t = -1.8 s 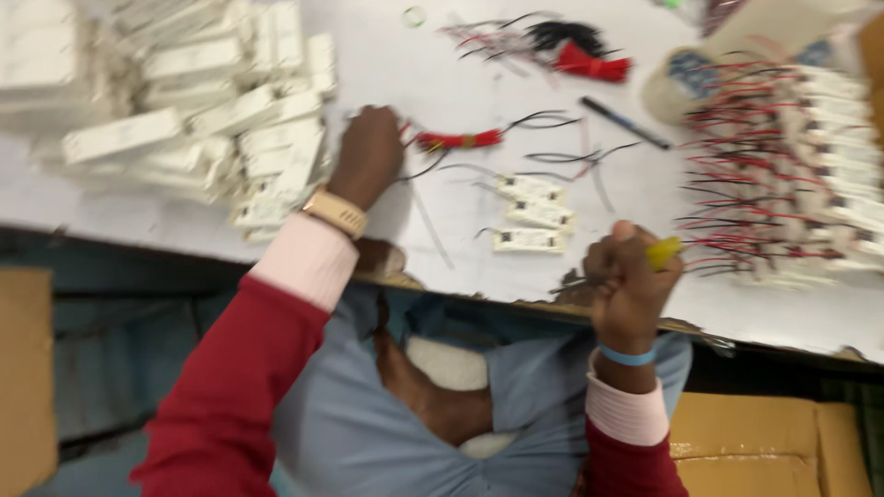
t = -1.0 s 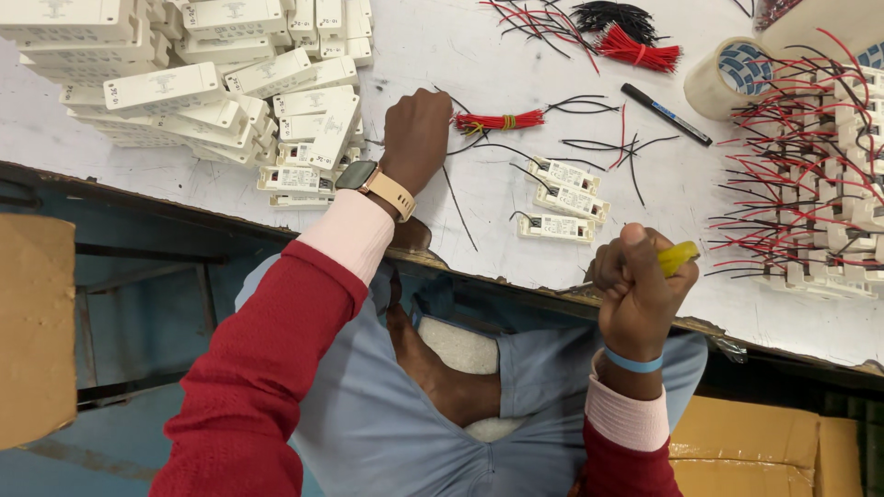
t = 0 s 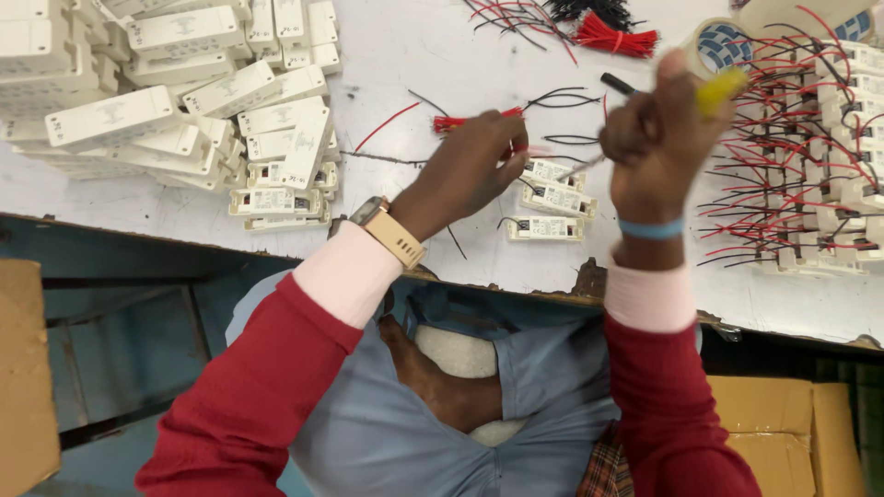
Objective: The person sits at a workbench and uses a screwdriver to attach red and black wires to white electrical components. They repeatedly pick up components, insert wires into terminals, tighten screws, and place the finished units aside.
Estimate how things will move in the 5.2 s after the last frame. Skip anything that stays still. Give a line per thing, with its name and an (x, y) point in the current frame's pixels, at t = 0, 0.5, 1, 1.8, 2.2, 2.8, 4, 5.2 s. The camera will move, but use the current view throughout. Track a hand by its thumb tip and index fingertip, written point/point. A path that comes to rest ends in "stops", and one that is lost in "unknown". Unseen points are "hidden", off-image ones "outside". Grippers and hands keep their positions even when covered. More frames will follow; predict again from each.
yellow-handled screwdriver: (684, 113) (606, 93) (600, 86) (613, 92) (598, 96) (586, 92) (600, 95) (666, 125)
short red wire: (530, 150) (510, 141) (512, 148) (515, 146) (516, 146) (519, 158) (517, 158) hidden
left hand: (515, 153)/(512, 145) (503, 157)/(494, 156) (503, 162)/(492, 159) (503, 160)/(492, 159) (504, 161)/(494, 159) (507, 172)/(497, 166) (508, 170)/(500, 167) (532, 188)/(528, 189)
right hand: (671, 75)/(663, 120) (589, 48)/(603, 113) (572, 48)/(579, 105) (584, 51)/(597, 109) (564, 64)/(587, 116) (553, 56)/(575, 113) (575, 63)/(595, 111) (632, 96)/(651, 146)

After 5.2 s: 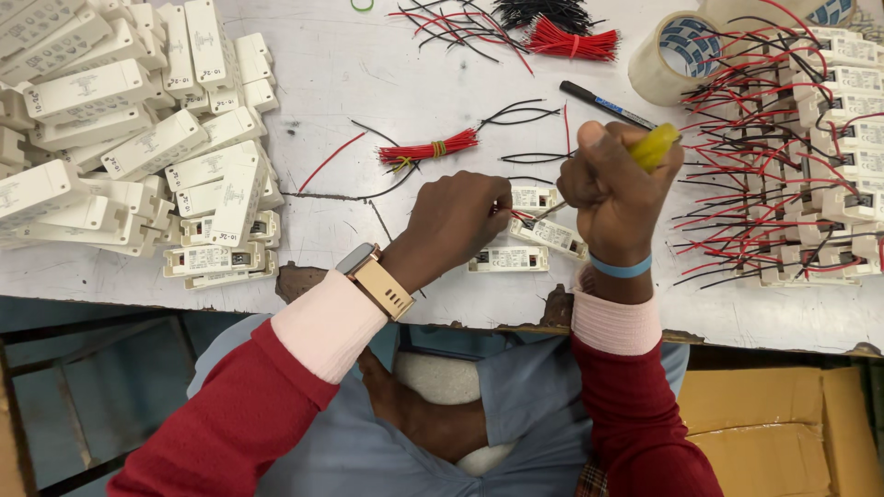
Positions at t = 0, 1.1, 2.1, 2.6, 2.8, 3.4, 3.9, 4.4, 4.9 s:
yellow-handled screwdriver: (633, 160) (610, 171) (588, 199) (574, 203) (572, 201) (572, 204) (585, 199) (632, 206) (605, 233)
white electrical component: (535, 197) (535, 197) (535, 197) (535, 197) (535, 197) (535, 197) (535, 197) (535, 197) (527, 215)
short red wire: hidden (435, 192) (435, 192) (435, 192) (435, 192) (435, 192) (435, 192) (435, 192) (460, 207)
left hand: (502, 214)/(498, 215) (523, 212)/(505, 215) (456, 244)/(455, 242) (460, 248)/(456, 248) (460, 249)/(456, 249) (464, 252)/(457, 254) (476, 254)/(461, 251) (526, 229)/(535, 222) (477, 230)/(479, 225)
right hand: (594, 130)/(619, 181) (568, 148)/(610, 195) (539, 183)/(575, 228) (510, 190)/(558, 231) (505, 189)/(555, 229) (498, 193)/(533, 237) (528, 195)/(563, 237) (602, 210)/(623, 204) (548, 259)/(561, 240)

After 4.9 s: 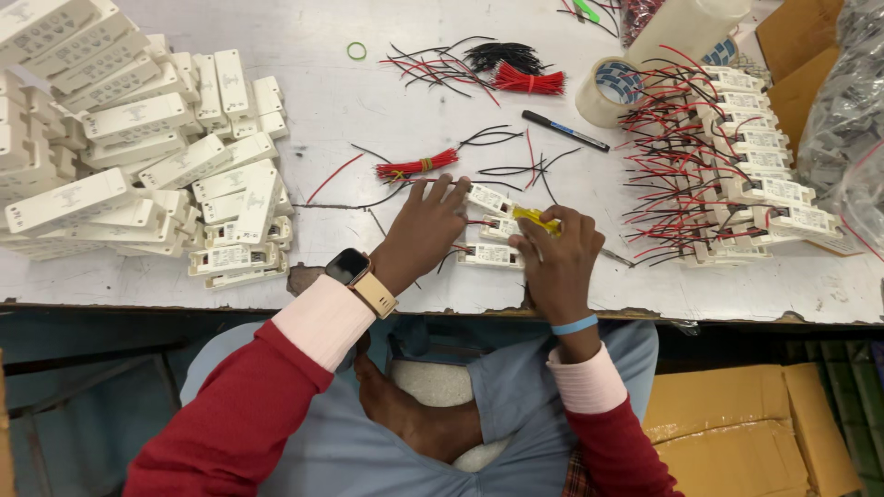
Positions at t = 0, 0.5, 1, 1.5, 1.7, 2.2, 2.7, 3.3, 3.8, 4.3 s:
white electrical component: (490, 200) (478, 208) (491, 225) (752, 149) (841, 76) (765, 71) (755, 89) (775, 85) hidden hidden
white electrical component: (504, 229) (479, 229) (493, 241) (735, 170) (836, 92) (766, 89) (754, 108) (789, 105) (789, 105) hidden
white electrical component: (490, 255) (478, 258) (482, 258) (724, 188) (837, 109) (768, 105) (761, 126) (806, 120) stops
clear plastic bag of grey parts: (848, 131) (848, 131) (848, 131) (848, 131) (848, 131) (848, 131) (848, 131) outside outside outside
short red wire: (436, 190) (451, 207) (469, 213) hidden hidden hidden hidden hidden hidden hidden
left hand: (450, 226)/(452, 222) (448, 215)/(449, 197) (462, 226)/(449, 226) (470, 223)/(470, 214) (474, 233)/(475, 219) (469, 244)/(466, 231) (468, 250)/(463, 236) (468, 252)/(464, 236) (472, 248)/(466, 230) (468, 245)/(460, 230)
right hand: (512, 241)/(521, 223) (474, 271)/(485, 198) (472, 278)/(493, 210) (671, 214)/(760, 138) (785, 132)/(854, 58) (763, 125)/(756, 47) (758, 150)/(740, 67) (802, 125)/(813, 39) unknown

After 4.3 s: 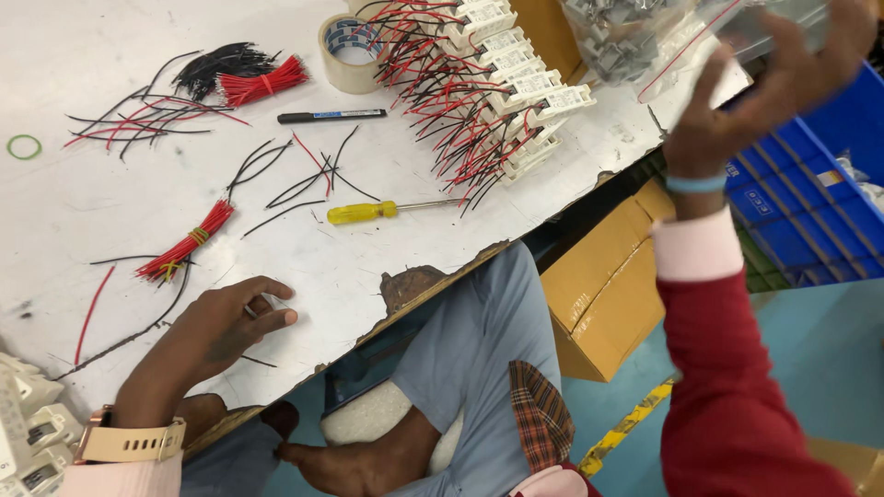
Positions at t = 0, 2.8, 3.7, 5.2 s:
banded bundle of red wires: (188, 243) (124, 307) (104, 330) (104, 330)
short black wire: hidden hidden (89, 317) (11, 341)
left hand: (299, 317)/(286, 304) (118, 362)/(112, 351) (51, 351)/(65, 332) (32, 360)/(6, 324)

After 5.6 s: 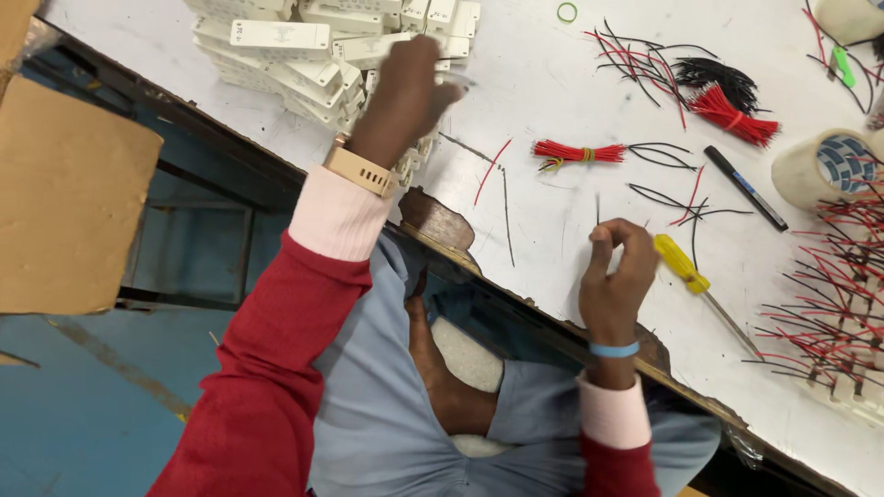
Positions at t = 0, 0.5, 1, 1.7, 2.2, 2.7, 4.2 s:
white electrical component: hidden hidden (417, 133) (644, 237) (639, 237) (622, 245) (653, 214)
white electrical component: hidden hidden hidden (402, 136) (420, 121) (570, 223) (608, 235)
white electrical component: hidden hidden hidden (392, 157) (412, 151) (547, 224) (597, 259)
short black wire: (456, 77) (546, 73) (322, 36) (402, 123) (409, 117) hidden (562, 223)
left hand: (464, 88)/(448, 73) (554, 60)/(565, 59) (350, 57)/(350, 35) (385, 161)/(402, 120) (422, 179)/(429, 90) (591, 209)/(543, 188) (573, 248)/(544, 238)
right hand: (596, 226)/(599, 226) (538, 156)/(549, 121) (433, 148)/(418, 118) (628, 240)/(641, 211) (626, 242)/(654, 218) (622, 245)/(634, 237) (604, 247)/(632, 224)

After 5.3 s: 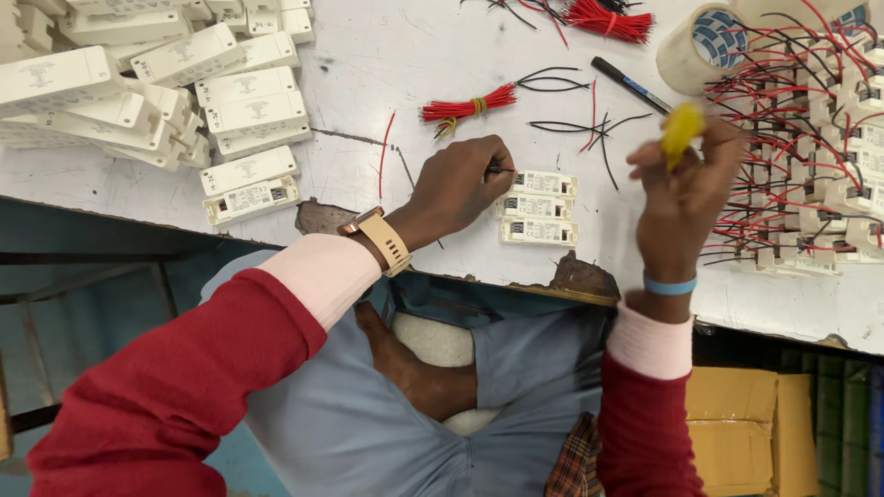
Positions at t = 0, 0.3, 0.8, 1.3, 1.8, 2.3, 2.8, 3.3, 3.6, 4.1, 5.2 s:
yellow-handled screwdriver: (677, 145) (649, 126) (635, 125) (622, 111) (649, 100) (645, 103) (621, 123) (618, 117) (621, 131) (688, 173) (653, 148)
short black wire: (501, 170) (500, 173) (504, 173) (503, 175) (504, 176) (505, 179) (507, 179) (506, 179) (483, 192) (483, 192) hidden
left hand: (509, 176)/(502, 173) (509, 180)/(503, 176) (510, 180)/(503, 176) (510, 178)/(504, 175) (513, 178)/(507, 175) (513, 180)/(508, 177) (515, 183)/(504, 177) (509, 181)/(493, 183) (516, 177)/(509, 174) (519, 151)/(530, 139) (508, 178)/(497, 172)
right hand: (643, 146)/(688, 128) (692, 80)/(624, 130) (649, 79)/(609, 137) (628, 80)/(596, 141) (685, 65)/(629, 132) (660, 78)/(617, 142) (605, 102)/(591, 142) (602, 91)/(591, 140) (613, 101)/(586, 133) (660, 132)/(623, 175) (654, 127)/(612, 154)

